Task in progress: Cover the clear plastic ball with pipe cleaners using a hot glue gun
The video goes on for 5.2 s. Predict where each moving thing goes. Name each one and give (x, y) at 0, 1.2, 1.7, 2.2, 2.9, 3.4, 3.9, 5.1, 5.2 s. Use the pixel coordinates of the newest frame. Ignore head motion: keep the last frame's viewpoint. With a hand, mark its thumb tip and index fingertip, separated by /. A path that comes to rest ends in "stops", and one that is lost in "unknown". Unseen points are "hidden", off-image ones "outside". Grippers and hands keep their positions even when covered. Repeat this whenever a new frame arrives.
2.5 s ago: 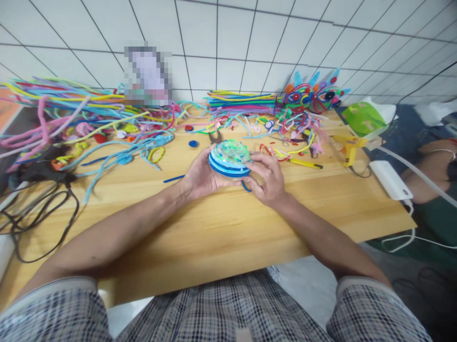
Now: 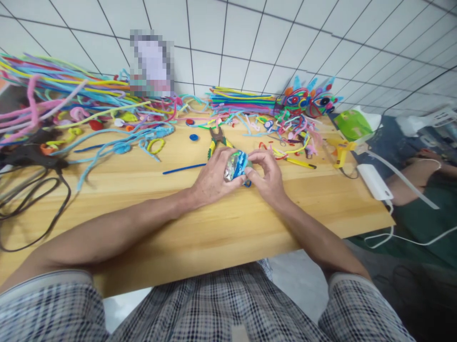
plastic ball wrapped in blue pipe cleaners: (237, 166) (240, 167) (239, 168) (239, 169) (239, 169) (242, 172) (239, 168) (232, 155) (232, 155)
yellow hot glue gun: (343, 150) (343, 150) (343, 150) (343, 150) (343, 150) (343, 150) (343, 147) (281, 152) (280, 151)
left hand: (245, 176)/(240, 153) (246, 181)/(243, 154) (244, 180)/(242, 153) (242, 178)/(240, 153) (241, 179)/(240, 153) (243, 185)/(245, 157) (243, 181)/(241, 152) (236, 167)/(231, 140) (236, 168)/(230, 140)
right hand: (246, 169)/(247, 161) (243, 169)/(245, 155) (243, 169)/(245, 155) (317, 136)/(315, 138) (290, 162)/(290, 162) (324, 157)/(332, 157) (333, 145)/(343, 154) (262, 176)/(261, 177) (262, 175)/(260, 176)

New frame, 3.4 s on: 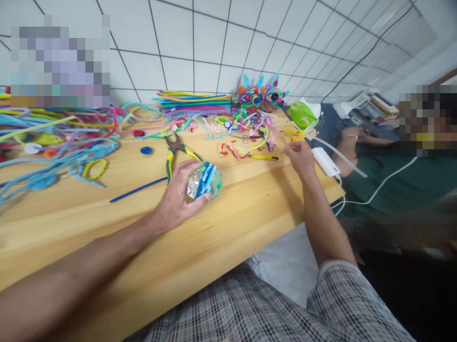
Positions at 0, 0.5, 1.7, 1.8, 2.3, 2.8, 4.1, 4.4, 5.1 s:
plastic ball wrapped in blue pipe cleaners: (205, 181) (202, 176) (191, 164) stops
yellow hot glue gun: (296, 136) (294, 138) (227, 157) (227, 155) (223, 157) (226, 159) (229, 155) stops
left hand: (209, 193)/(204, 165) (210, 189)/(200, 160) (199, 176)/(186, 149) stops
right hand: (283, 149)/(290, 147) (289, 136)/(297, 143) (226, 180)/(227, 180) (226, 178)/(226, 179) (222, 180)/(221, 180) (223, 180)/(221, 181) (222, 174)/(227, 177) (222, 175)/(229, 179) (222, 178)/(228, 182)

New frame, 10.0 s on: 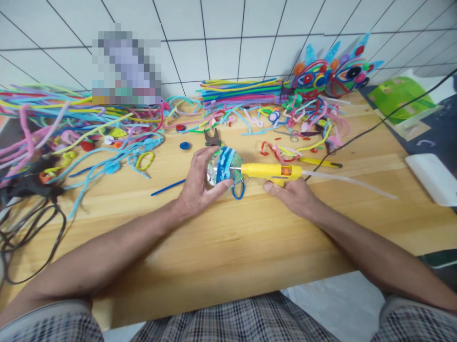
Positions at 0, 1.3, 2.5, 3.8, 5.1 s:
yellow hot glue gun: (274, 172) hidden (372, 143) stops

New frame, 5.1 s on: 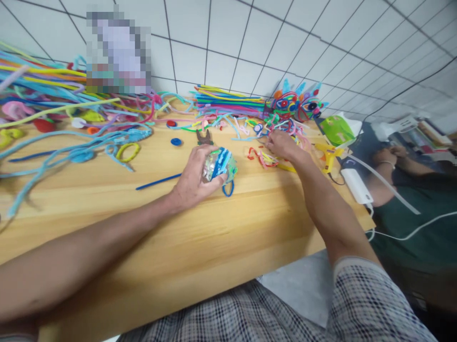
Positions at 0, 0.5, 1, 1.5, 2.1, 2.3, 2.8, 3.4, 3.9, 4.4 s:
short pale pipe cleaner piece: hidden (241, 170) (232, 175) stops
left hand: (225, 177)/(219, 152) (225, 177)/(221, 151) (226, 178)/(220, 151) (227, 178)/(221, 150) (226, 179)/(222, 151) (227, 179)/(221, 151) (226, 179)/(221, 151) (227, 180)/(221, 150) (227, 182)/(221, 150) (228, 187)/(221, 150)
right hand: (267, 144)/(266, 147) (246, 168)/(245, 169) (234, 177)/(234, 180) stops

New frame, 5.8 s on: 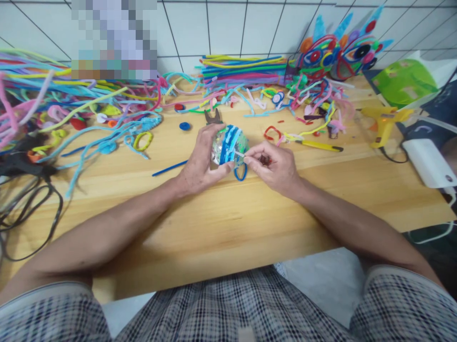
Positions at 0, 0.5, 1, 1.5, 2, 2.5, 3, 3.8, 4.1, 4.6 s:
short pale pipe cleaner piece: (239, 154) (238, 154) (239, 153) (240, 154) (240, 154) (241, 154) (243, 161) stops

